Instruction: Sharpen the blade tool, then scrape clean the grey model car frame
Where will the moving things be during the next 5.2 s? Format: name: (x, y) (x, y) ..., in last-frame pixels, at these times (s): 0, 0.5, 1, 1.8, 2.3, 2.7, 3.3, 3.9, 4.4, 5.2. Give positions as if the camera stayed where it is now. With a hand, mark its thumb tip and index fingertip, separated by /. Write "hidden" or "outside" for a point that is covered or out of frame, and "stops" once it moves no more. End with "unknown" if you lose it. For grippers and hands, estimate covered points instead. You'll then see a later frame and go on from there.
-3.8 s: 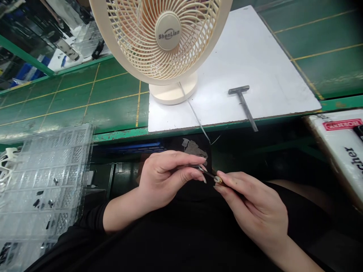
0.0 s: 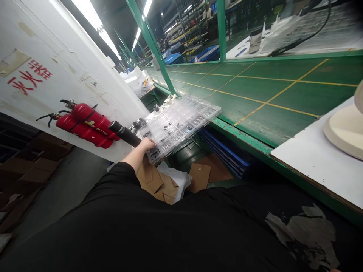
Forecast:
left hand: (159, 145)/(156, 144) (159, 143)/(156, 142) (176, 127)/(172, 128) unknown

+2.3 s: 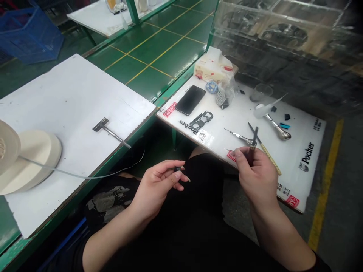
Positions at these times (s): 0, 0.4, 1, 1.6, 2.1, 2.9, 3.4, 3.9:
blade tool with dark red handle: (253, 144) (241, 151) (237, 151) (199, 181) (195, 187) (229, 153) (236, 148) (243, 148)
small dark grey model car part: (178, 170) (177, 163) (192, 157) (185, 159) (185, 160) (181, 160) (184, 156) (190, 156)
tiny thin grey strip: (230, 150) hidden hidden hidden hidden hidden (224, 140) (224, 140)
left hand: (185, 171)/(185, 163) (184, 162)/(179, 158) (197, 159)/(197, 148) (190, 159)/(185, 158) (186, 160)/(188, 156) (187, 160)/(178, 161) (191, 154)/(184, 157) (196, 152)/(190, 156)
right hand: (235, 150)/(234, 152) (233, 146)/(233, 149) (214, 154)/(211, 158) (192, 167)/(187, 163) (190, 170)/(184, 165) (221, 152)/(220, 152) (232, 148)/(233, 143) (242, 149)/(242, 145)

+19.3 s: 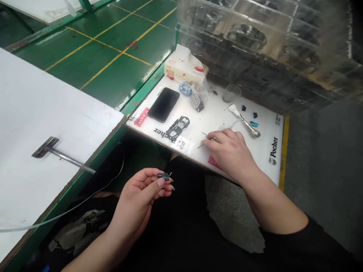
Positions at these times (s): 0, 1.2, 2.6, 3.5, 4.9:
small dark grey model car part: (164, 177) (134, 198) (90, 251) (104, 251) (96, 266)
tiny thin grey strip: (200, 146) (192, 144) outside hidden hidden
left hand: (169, 175)/(162, 174) (135, 198)/(138, 194) (95, 253)/(91, 248) (105, 261)/(97, 254) (106, 266)/outside
right hand: (213, 145)/(204, 146) (196, 142)/(202, 137) (115, 251)/(110, 249) (113, 253)/(115, 257) (110, 261)/outside

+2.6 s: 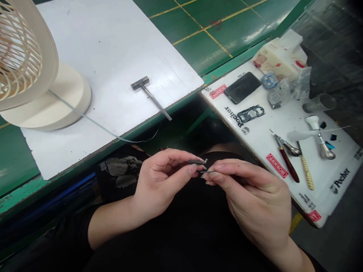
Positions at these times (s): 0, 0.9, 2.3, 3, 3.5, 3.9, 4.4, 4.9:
small dark grey model car part: (197, 162) (203, 168) (201, 174) (195, 176) (196, 175) (198, 181) (205, 191) (203, 193)
left hand: (201, 166)/(200, 160) (207, 175)/(207, 166) (199, 181)/(204, 172) (190, 181)/(193, 172) (188, 181)/(191, 172) (189, 188)/(197, 176) (196, 199)/(205, 192) (191, 198)/(199, 192)
right hand: (208, 174)/(215, 168) (207, 175)/(214, 177) (203, 179)/(211, 185) (190, 179)/(204, 172) (188, 179)/(200, 172) (192, 181)/(203, 179) (195, 189)/(206, 184) (193, 198)/(201, 188)

